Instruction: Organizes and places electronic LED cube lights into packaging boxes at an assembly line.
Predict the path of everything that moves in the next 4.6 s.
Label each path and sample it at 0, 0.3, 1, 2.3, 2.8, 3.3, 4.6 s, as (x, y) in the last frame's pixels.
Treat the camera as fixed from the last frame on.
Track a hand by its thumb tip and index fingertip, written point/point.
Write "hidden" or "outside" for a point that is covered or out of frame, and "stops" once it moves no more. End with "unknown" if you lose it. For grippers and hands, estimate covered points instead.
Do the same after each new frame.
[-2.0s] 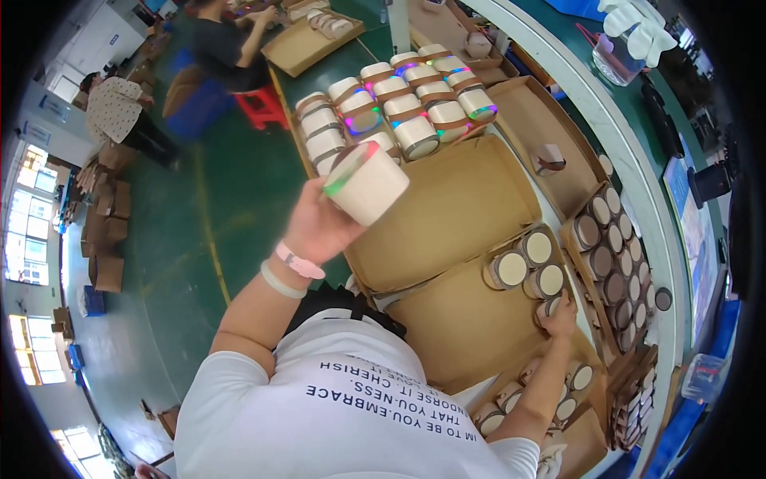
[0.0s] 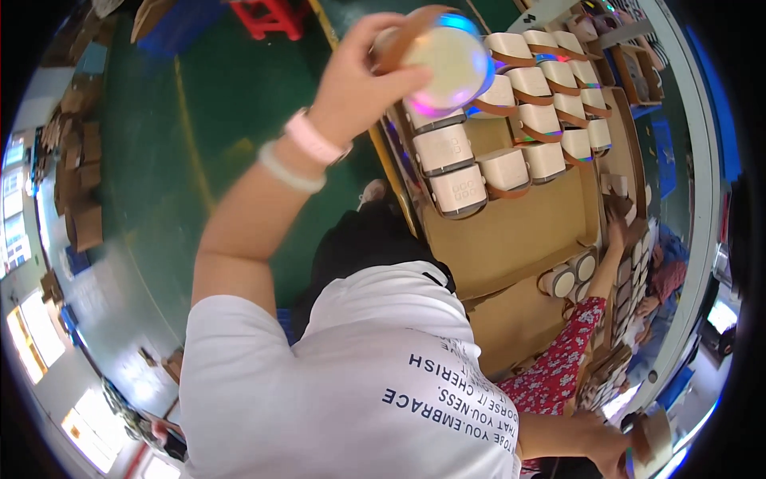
cream LED cube light with brown strap: (650, 441) (668, 418) (470, 275) hidden (553, 267) stops
cream LED cube light with brown strap: (440, 62) (311, 137) (245, 131) (532, 250) (592, 339) (653, 438) (532, 230)
cream LED cube light with brown strap: (493, 96) (493, 96) (493, 96) (493, 96) (493, 96) (251, 124) (190, 204)
left hand: (421, 74)/(410, 31) (281, 124)/(309, 117) (205, 125)/(246, 110) (371, 170)/(366, 115) (344, 136)/(328, 89) (273, 152)/(255, 112) (183, 216)/(207, 195)
right hand: (614, 199)/(615, 186) (618, 213)/(640, 189) (467, 286)/(492, 249) (539, 275)/(558, 246) (592, 345)/(621, 358) (618, 430)/(646, 409) (523, 243)/(545, 212)

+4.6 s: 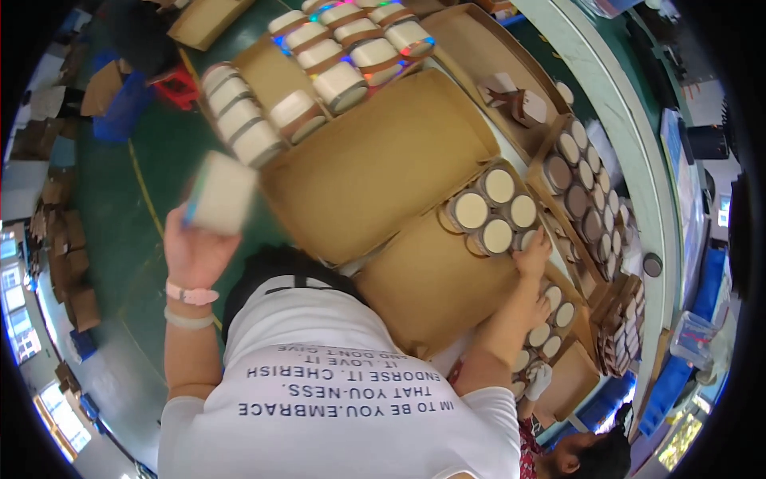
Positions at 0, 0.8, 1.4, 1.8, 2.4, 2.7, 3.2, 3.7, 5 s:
cream LED cube light with brown strap: (528, 242) (574, 293) stops
cream LED cube light with brown strap: (221, 194) (438, 208) (545, 457) outside (629, 413) (447, 305) (542, 282) stops
cream LED cube light with brown strap: (288, 24) (288, 24) (288, 24) (334, 9) (312, 24) (387, 126) (401, 180) (407, 189) hidden
left hand: (188, 204)/(214, 184) (444, 258)/(468, 240) (391, 86)/(387, 46) (380, 68)/(380, 40) (344, 82)/(378, 88) (336, 119)/(365, 125) (351, 165)/(388, 170) (400, 242)/(388, 196) (422, 68)/(424, 43)
right hand: (518, 254)/(541, 226) (470, 247)/(460, 220) (547, 314)/(554, 296) (605, 334)/(621, 315) (616, 385)/(633, 439) (444, 316)/(482, 288) (531, 284)/(561, 264) (415, 219)/(456, 188) (681, 362)/(690, 367)

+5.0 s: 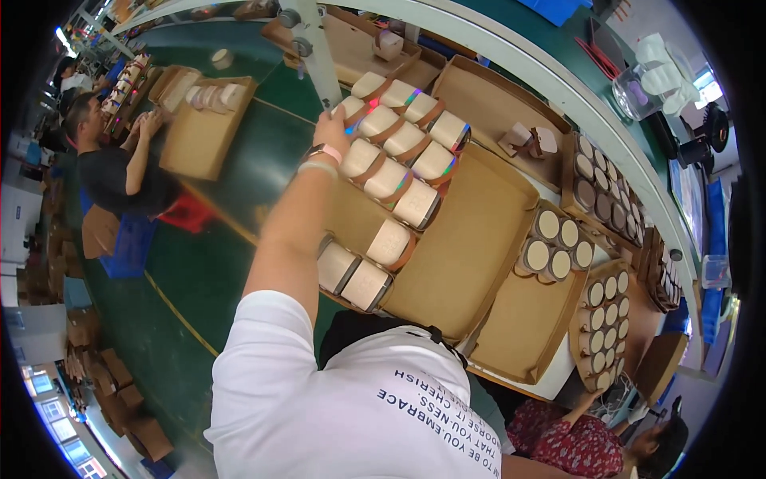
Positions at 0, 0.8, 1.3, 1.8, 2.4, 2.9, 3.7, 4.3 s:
cream LED cube light with brown strap: hidden (664, 385) (531, 322) (576, 296) (576, 296) (576, 296) hidden hidden
cream LED cube light with brown strap: (348, 111) (406, 224) (493, 309) (515, 327) (614, 333) (602, 427) (526, 345) (517, 287)
cream LED cube light with brown strap: (385, 178) (385, 178) (385, 178) (385, 178) (385, 178) (385, 178) (376, 230) (378, 307)
left hand: (355, 135)/(343, 107) (376, 227)/(359, 190) (421, 294)/(451, 270) (489, 326)/(466, 287) (388, 245)/(375, 198) (375, 194)/(351, 157) (345, 229)/(341, 218) (338, 305)/(366, 276)
right hand: (688, 313)/(696, 295) (673, 392)/(685, 356) (527, 336)/(535, 305) (516, 306)/(515, 268) (585, 341)/(634, 327) (587, 450)/(606, 435) (521, 351)/(544, 330) (509, 299)/(521, 266)

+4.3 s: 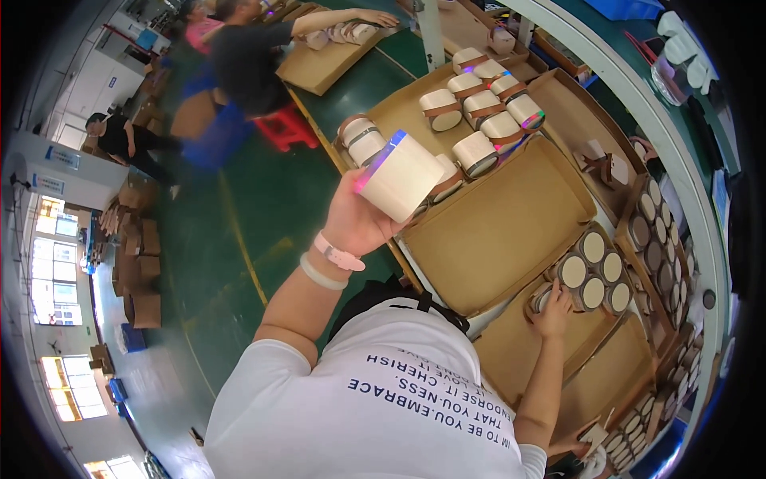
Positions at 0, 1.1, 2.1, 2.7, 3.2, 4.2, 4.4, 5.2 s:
cream LED cube light with brown strap: (399, 176) (673, 351) (512, 360) (523, 370) (566, 324) (565, 333) stops
cream LED cube light with brown strap: (468, 59) (468, 59) (473, 62) (459, 69) (470, 187) (518, 352) (514, 359) hidden
cream LED cube light with brown strap: (488, 71) (488, 71) (488, 71) (488, 71) (488, 71) (488, 71) (496, 74) (524, 162)
left hand: (368, 168)/(403, 163) (405, 234)/(411, 208) (474, 82)/(466, 54) (445, 77)/(443, 57) (438, 178)/(466, 180) (494, 101)/(495, 73) (497, 102)/(499, 75) (475, 146)/(513, 147)
right hand: (532, 310)/(557, 280) (652, 362)/(669, 347) (496, 369)/(539, 357) (513, 370)/(548, 369) (549, 325)/(576, 300) (522, 369)/(532, 354) (511, 379)/(527, 367) unknown

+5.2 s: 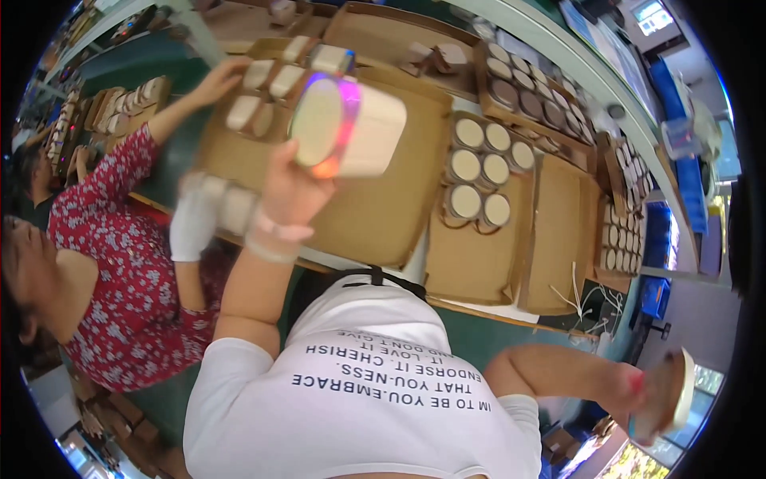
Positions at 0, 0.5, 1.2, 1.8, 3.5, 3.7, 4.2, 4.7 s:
cream LED cube light with brown strap: (664, 395) (493, 265) (517, 188) stops
cream LED cube light with brown strap: (347, 127) (481, 240) (494, 270) (504, 304) (657, 397) (595, 272) (524, 231) (516, 228)
left hand: (293, 143)/(331, 113) (431, 223)/(469, 209) (456, 275)/(465, 236) (482, 323)/(481, 295) (377, 295)/(373, 280) (423, 289)/(426, 271) (397, 303)/(400, 284) (420, 257)/(413, 224)
right hand: (656, 384)/(659, 411) (509, 288)/(509, 251) (516, 204)/(533, 171) (510, 304)/(503, 241) (662, 397)/(663, 401) (586, 290)/(613, 262) (516, 246)/(519, 214) (495, 240)/(509, 207)

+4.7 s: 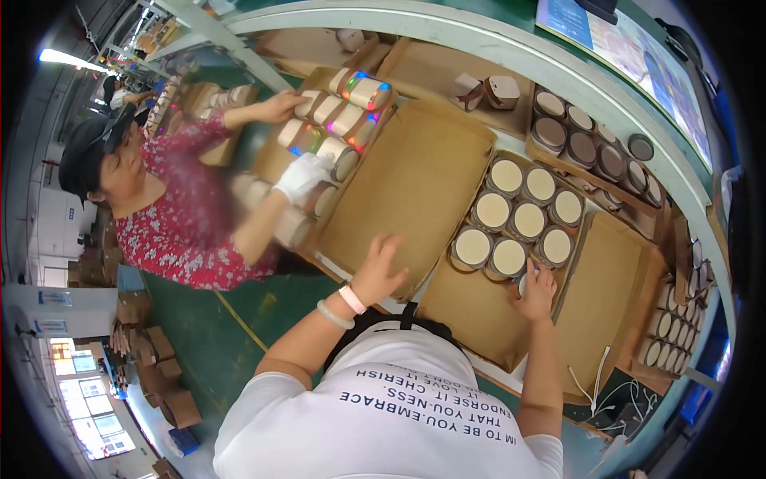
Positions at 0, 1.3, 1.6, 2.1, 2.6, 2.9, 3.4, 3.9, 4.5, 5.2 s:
cream LED cube light with brown strap: (370, 93) (393, 75) (454, 253) (451, 276) (408, 237) (386, 212) (389, 198) (378, 191) (387, 185) (388, 225)
left hand: (401, 274)/(400, 241) (405, 95)/(368, 70) (423, 289)/(430, 226) (426, 282)/(440, 258) (385, 214)/(387, 212) (357, 187)/(353, 185) (347, 188)/(343, 183) (339, 182)/(337, 177) (350, 176)/(350, 173) (328, 168)/(333, 173)
right hand: (511, 291)/(532, 259) (496, 303)/(519, 270) (444, 277)/(502, 215) (416, 304)/(490, 260) (391, 254)/(429, 214) (371, 229)/(393, 196) (375, 214)/(371, 200) (365, 207)/(355, 191) (381, 206)/(364, 183) (375, 241)/(400, 202)

